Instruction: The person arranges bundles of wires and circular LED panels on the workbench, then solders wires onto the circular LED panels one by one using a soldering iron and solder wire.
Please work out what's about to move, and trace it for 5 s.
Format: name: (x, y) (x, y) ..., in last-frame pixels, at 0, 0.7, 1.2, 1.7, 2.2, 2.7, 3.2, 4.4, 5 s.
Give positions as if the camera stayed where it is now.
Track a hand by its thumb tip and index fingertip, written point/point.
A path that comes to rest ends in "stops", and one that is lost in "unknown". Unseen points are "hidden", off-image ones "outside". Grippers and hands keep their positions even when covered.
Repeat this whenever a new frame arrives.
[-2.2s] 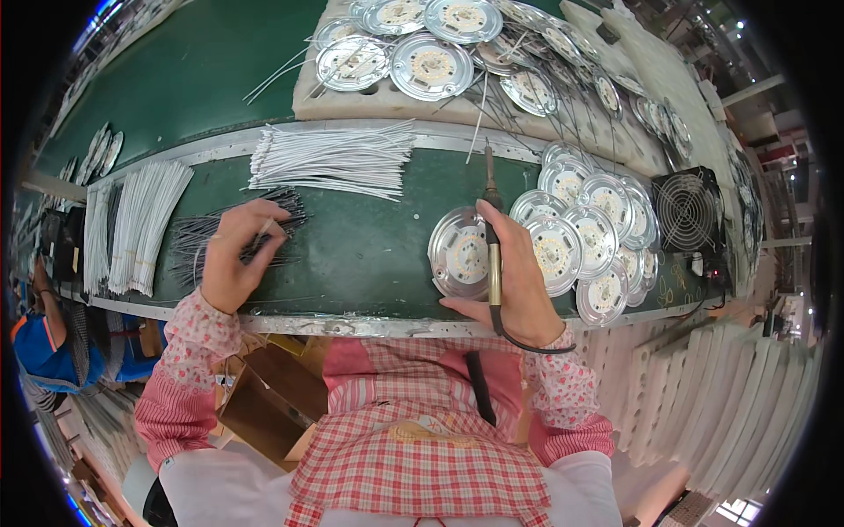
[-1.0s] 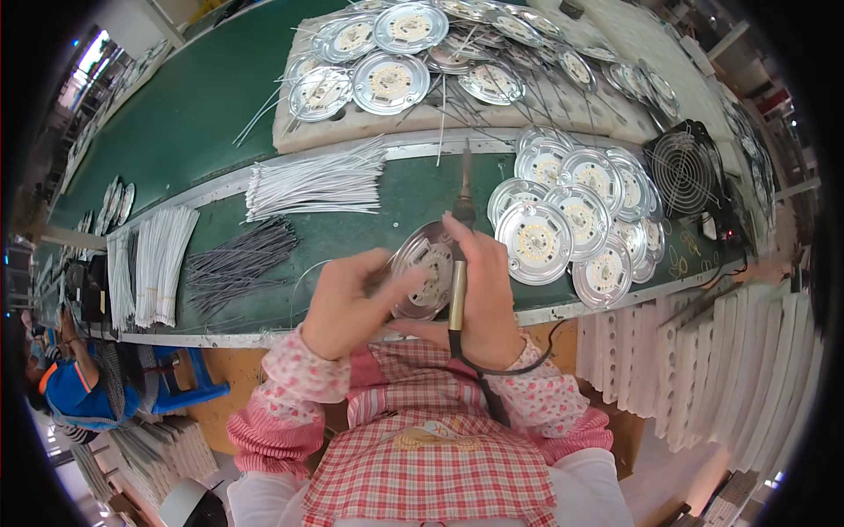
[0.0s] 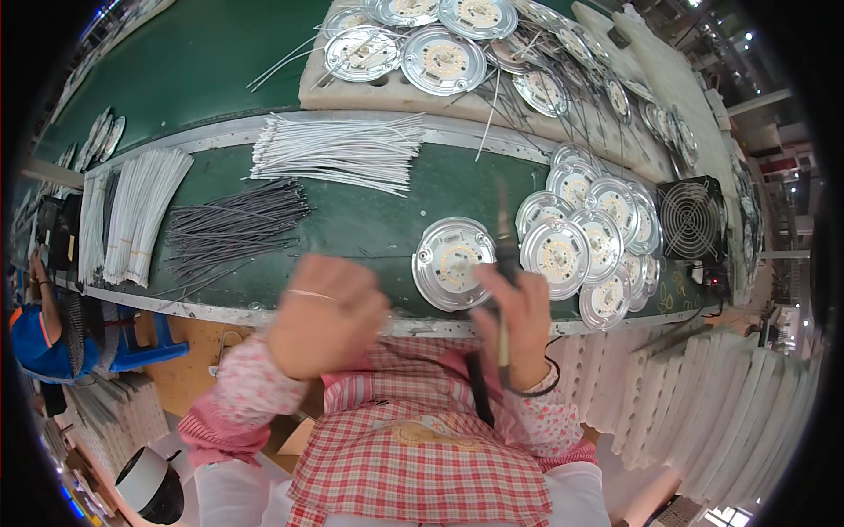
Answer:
soldering iron: (505, 279) (545, 289) (531, 325) (539, 316) (540, 307) (496, 255) (537, 307) (520, 245) (504, 260)
thin silver solder wire: (309, 294) (324, 257) (357, 250) (364, 248) (361, 272) (350, 259) (364, 144) (380, 228) (365, 233)
round silver LED panel: (455, 263) (455, 263) (455, 263) (455, 263) (455, 263) (456, 256) (497, 286) (483, 252) (456, 258)
dark grey lead wire: (376, 257) (376, 257) (376, 257) (376, 257) (376, 257) (325, 265) hidden (439, 203) (386, 204)
white lead wire: hidden hidden hidden hidden hidden hidden hidden (374, 265) (344, 255)
left hand: (372, 322)/(364, 314) (400, 286)/(380, 292) (432, 283)/(424, 284) (442, 278)/(437, 274) (419, 279)/(460, 252) (431, 268)/(462, 246) (398, 153)/(391, 145) (457, 256)/(463, 241) (453, 245)/(428, 219)
right hand: (466, 309)/(476, 274) (521, 311)/(536, 277) (517, 315)/(510, 299) (522, 294)/(513, 284) (535, 286)/(520, 280) (448, 299)/(485, 238) (507, 319)/(525, 289) (455, 309)/(508, 207) (445, 293)/(509, 225)

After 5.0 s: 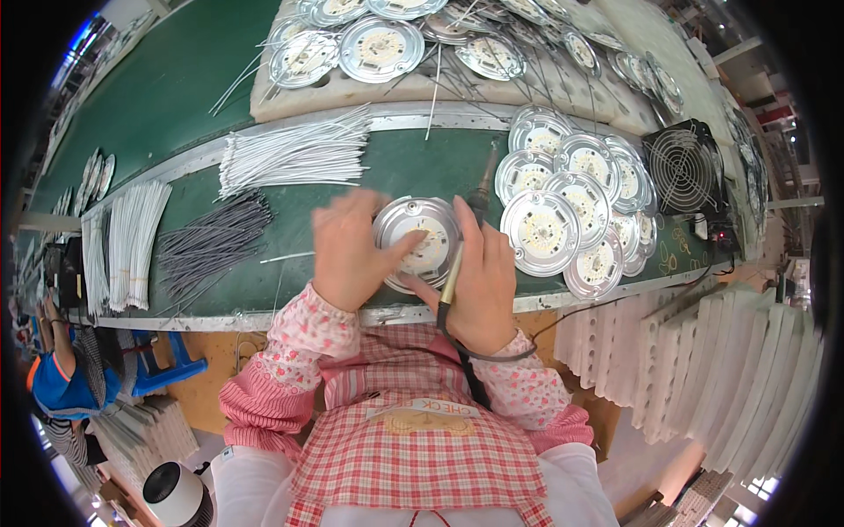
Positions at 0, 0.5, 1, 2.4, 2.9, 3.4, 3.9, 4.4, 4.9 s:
soldering iron: (466, 237) (491, 303) (495, 300) (560, 234) (523, 240) (467, 221) (489, 242) stops
thin silver solder wire: (325, 231) (312, 237) (325, 232) (360, 257) (185, 251) (204, 271) (251, 228) (327, 229) (326, 228)
round silver LED panel: (418, 242) (417, 247) (417, 247) outside hidden hidden hidden hidden hidden
round silver LED panel: (539, 232) (539, 232) (539, 232) (523, 234) (493, 243) (436, 234) (446, 255) (464, 253) (445, 272)
dark grey lead wire: (339, 200) (304, 208) hidden hidden hidden hidden hidden hidden hidden
dark grey lead wire: hidden hidden hidden hidden hidden hidden (325, 237) (394, 249) (381, 264)
left hand: (413, 229)/(384, 208) (394, 260)/(390, 258) (405, 256)/(393, 257) outside (250, 229)/(249, 236) (243, 254)/(244, 246) (351, 239)/(361, 221) (435, 256)/(440, 244) (422, 265)/(425, 254)
right hand: (413, 279)/(462, 200) (476, 292)/(464, 274) (486, 279)/(468, 270) (539, 249)/(552, 216) (491, 272)/(503, 206) (421, 273)/(456, 196) (424, 307)/(474, 214) (488, 295)/(475, 207) (422, 344)/(472, 226)

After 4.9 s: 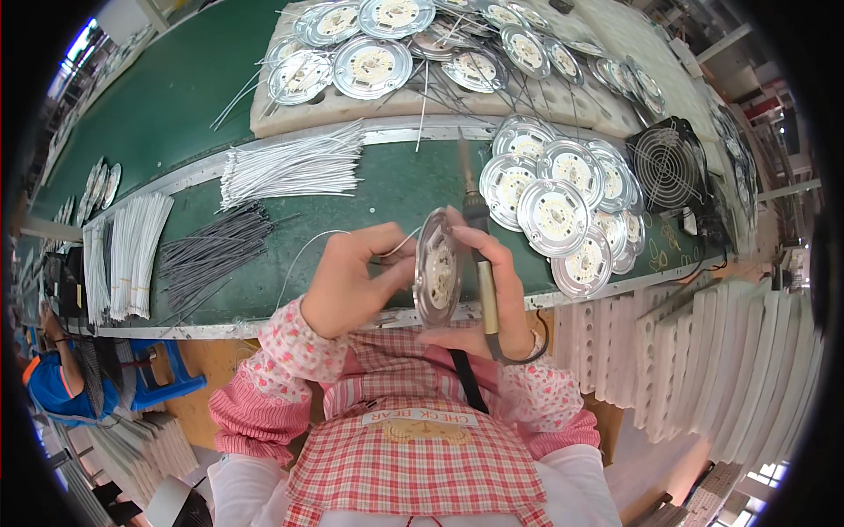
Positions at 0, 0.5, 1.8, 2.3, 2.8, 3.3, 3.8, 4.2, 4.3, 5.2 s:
soldering iron: (480, 240) (452, 246) (507, 300) (508, 284) (514, 279) (481, 294) (508, 282) (513, 250) (512, 250) (479, 216)
thin silver solder wire: (326, 233) (327, 240) (305, 259) (332, 266) (327, 273) (292, 194) (296, 156) (372, 212) (374, 215) (344, 235)
round silver LED panel: (438, 269) (415, 268) (422, 251) (422, 251) (422, 251) (445, 293) (464, 246) (467, 225) (467, 225) (445, 236)
dark grey lead wire: (377, 262) hidden (307, 264) (307, 264) (307, 264) (368, 273) (370, 232) (373, 193) (371, 194) hidden
white lead wire: hidden hidden hidden hidden hidden hidden hidden (355, 226) (355, 229) (336, 246)
left hand: (417, 266)/(419, 256) (428, 261)/(416, 247) (391, 275)/(377, 283) (409, 267)/(400, 275) (381, 277)/(413, 249) (336, 199)/(336, 187) (342, 161)/(343, 150) (446, 231)/(451, 221) (446, 231)/(449, 221) (426, 238)/(428, 233)
right hand: (419, 342)/(461, 226) (407, 314)/(440, 222) (485, 291)/(481, 271) (492, 269)/(484, 265) (505, 263)/(492, 260) (449, 338)/(468, 277) (480, 282)/(489, 253) (482, 253)/(496, 224) (483, 252)/(496, 223) (418, 287)/(466, 179)

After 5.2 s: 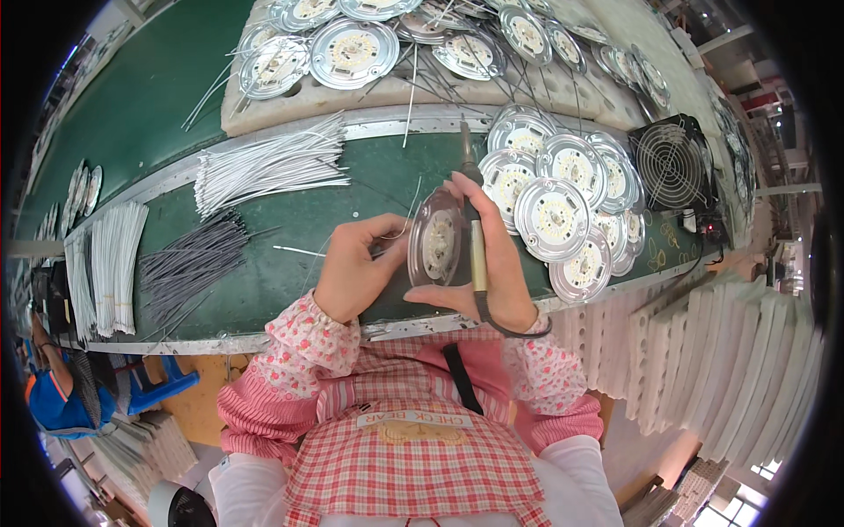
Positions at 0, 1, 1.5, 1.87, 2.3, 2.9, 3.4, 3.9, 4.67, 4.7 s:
soldering iron: (475, 221) (505, 302) (505, 288) (512, 284) (456, 237) (572, 222) (467, 247) stops
thin silver solder wire: (327, 241) (323, 236) (334, 238) (330, 275) (318, 218) (336, 246) (225, 238) (278, 224) (306, 235) (305, 237)
round silver LED panel: (437, 242) (420, 250) (420, 250) (420, 250) (417, 243) hidden hidden hidden hidden hidden
round silver LED panel: (551, 217) (551, 217) (551, 217) (551, 217) (551, 217) (546, 215) (424, 264) (425, 252) (419, 269) (416, 268)
white lead wire: (319, 254) (302, 252) (302, 252) (302, 252) (281, 265) hidden hidden hidden hidden hidden
dark grey lead wire: hidden hidden hidden hidden hidden hidden hidden (332, 247) (375, 273) (371, 275)
left hand: (417, 243)/(418, 236) (393, 277)/(385, 278) (404, 264)/(399, 262) (380, 272)/(408, 242) (383, 242)/(398, 206) outside (269, 233)/(271, 230) (364, 243)/(366, 232) (401, 262)/(405, 257) (401, 257)/(406, 254)
right hand: (409, 297)/(461, 180) (487, 293)/(476, 278) (498, 270)/(478, 266) (511, 266)/(490, 261) (410, 295)/(451, 204) (510, 237)/(589, 192) (434, 296)/(449, 233) (398, 298)/(445, 210) (400, 330)/(439, 234) (398, 324)/(436, 233)

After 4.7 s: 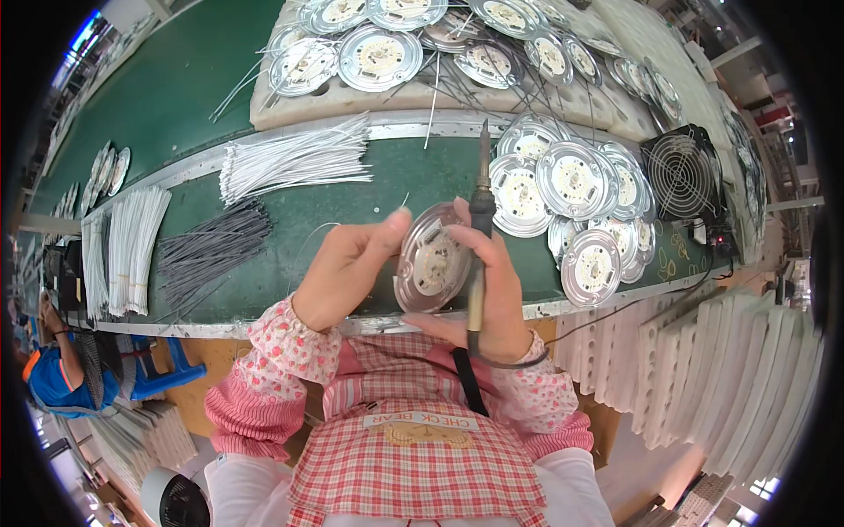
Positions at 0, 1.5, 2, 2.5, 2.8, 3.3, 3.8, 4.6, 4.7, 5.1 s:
soldering iron: (479, 241) (500, 296) (506, 297) (470, 279) (487, 294) (509, 253) (490, 266) (459, 256) (468, 252) (500, 301)
thin silver solder wire: (328, 224) (334, 237) (325, 270) (299, 198) (286, 156) (351, 232) (347, 244) (341, 223) (340, 214) (338, 238)
round silver LED panel: (433, 260) (423, 250) (423, 250) (435, 286) (448, 282) (460, 233) (452, 247) (426, 243) (425, 247) (428, 254)
dark grey lead wire: (390, 261) (298, 265) (298, 265) (356, 271) (351, 244) (343, 196) (352, 192) (365, 187) stops
white lead wire: hidden hidden hidden hidden hidden (331, 265) (328, 270) (316, 263) (312, 259) (313, 244)
left hand: (420, 248)/(424, 247) (407, 260)/(396, 262) (381, 273)/(412, 244) (357, 187)/(358, 172) (340, 159)/(338, 151) (435, 246)/(438, 235) (433, 257)/(432, 250) (432, 237)/(408, 232) (434, 240)/(409, 225) (400, 252)/(393, 248)
right hand: (412, 315)/(453, 226) (496, 288)/(473, 275) (505, 286)/(480, 274) (426, 334)/(455, 257) (468, 317)/(467, 284) (478, 256)/(488, 224) (454, 273)/(468, 232) (403, 283)/(465, 192) (416, 280)/(468, 200) (466, 298)/(474, 273)

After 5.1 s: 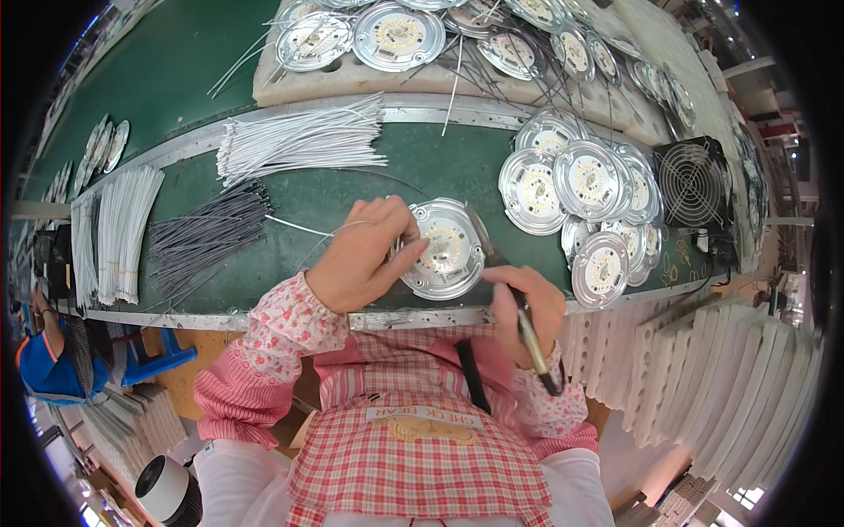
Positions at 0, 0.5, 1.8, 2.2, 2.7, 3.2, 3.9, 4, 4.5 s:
soldering iron: (514, 300) (519, 303) (508, 228) (600, 190) (508, 243) (476, 223) (497, 245) stops
thin silver solder wire: (347, 227) (356, 229) (352, 181) (385, 227) (300, 220) (197, 217) (320, 220) (328, 220) (329, 231)
round silver LED panel: (442, 248) (443, 248) (448, 228) outside hidden hidden hidden hidden hidden
round silver LED panel: (592, 180) (592, 180) (592, 180) (582, 182) (471, 231) (421, 234) (467, 255) stops
left hand: (412, 244)/(405, 240) (421, 251)/(422, 239) (452, 217)/(440, 179) outside (289, 196)/(287, 183) (250, 215)/(249, 201) (428, 246)/(432, 235) (437, 248)/(440, 237) (437, 256)/(445, 241)
right hand: (480, 295)/(489, 271) (505, 296)/(492, 283) (436, 288)/(507, 195) (550, 214)/(612, 157) (468, 279)/(500, 188) (456, 244)/(472, 192) (508, 289)/(475, 196) (519, 292)/(480, 197) (496, 303)/(480, 197)

